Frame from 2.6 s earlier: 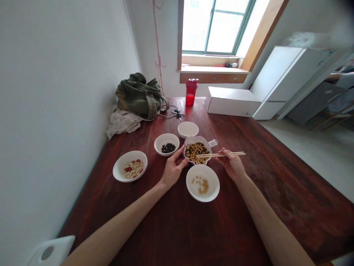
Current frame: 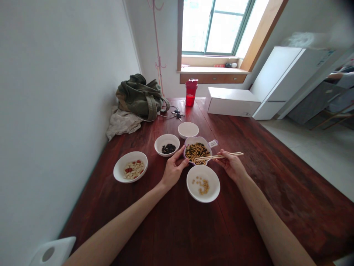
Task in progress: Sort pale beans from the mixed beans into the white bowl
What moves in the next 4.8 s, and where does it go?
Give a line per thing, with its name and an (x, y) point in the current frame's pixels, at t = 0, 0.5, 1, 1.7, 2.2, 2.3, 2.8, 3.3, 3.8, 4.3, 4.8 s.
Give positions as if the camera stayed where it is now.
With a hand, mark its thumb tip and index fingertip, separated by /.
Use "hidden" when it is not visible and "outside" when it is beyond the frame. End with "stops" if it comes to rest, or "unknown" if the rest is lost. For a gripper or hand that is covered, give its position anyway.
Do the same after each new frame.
pair of wooden chopsticks: (219, 157) (223, 156) (231, 153) (221, 156) (221, 156) (221, 156) (220, 157) (219, 157) (225, 163) (227, 153) (226, 155)
right hand: (219, 151)/(221, 152) (223, 149)/(224, 152) (231, 147)/(232, 150) (221, 150)/(222, 153) (221, 150)/(222, 153) (221, 150)/(223, 152) (220, 150)/(221, 153) (219, 151)/(221, 153) (226, 155)/(225, 158) (227, 148)/(224, 152) (224, 151)/(223, 153)

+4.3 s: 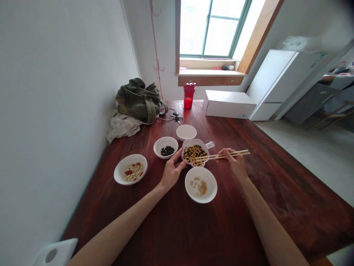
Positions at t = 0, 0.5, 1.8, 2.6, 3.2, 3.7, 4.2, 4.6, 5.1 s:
pair of wooden chopsticks: (223, 155) (222, 157) (223, 156) (231, 155) (228, 157) (226, 158) stops
left hand: (188, 160)/(183, 147) (187, 160)/(182, 148) (187, 163)/(183, 149) (187, 163)/(187, 154) (190, 163)/(188, 167) (192, 166)/(190, 168) stops

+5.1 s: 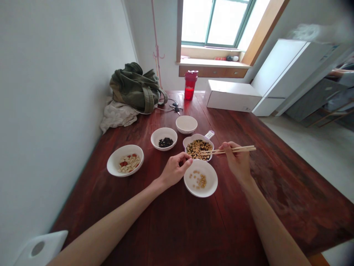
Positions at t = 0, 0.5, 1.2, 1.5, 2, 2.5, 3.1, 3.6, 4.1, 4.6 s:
pair of wooden chopsticks: (227, 151) (226, 150) (234, 150) (233, 154) (232, 149) (229, 149) stops
right hand: (224, 143)/(220, 150) (223, 144)/(219, 151) (233, 142)/(228, 149) (237, 143)/(230, 151) (229, 141)/(224, 148) (226, 142)/(222, 148) (224, 143)/(220, 149) stops

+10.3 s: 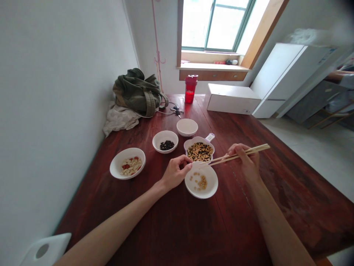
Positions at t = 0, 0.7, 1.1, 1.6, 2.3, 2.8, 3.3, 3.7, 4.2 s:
pair of wooden chopsticks: (234, 157) (225, 152) (224, 153) (225, 152) (224, 152) (224, 152) (223, 153) (222, 157) (225, 156)
right hand: (236, 146)/(231, 155) (224, 146)/(219, 151) (222, 147)/(218, 152) (223, 146)/(218, 151) (223, 146)/(218, 151) (223, 146)/(218, 152) (221, 147)/(217, 153) (221, 147)/(217, 157) (235, 144)/(219, 155)

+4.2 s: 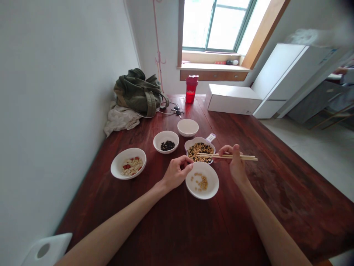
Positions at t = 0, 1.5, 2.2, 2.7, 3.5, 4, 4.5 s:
right hand: (236, 145)/(220, 156) (240, 144)/(223, 155) (254, 144)/(233, 159) (240, 147)/(222, 156) stops

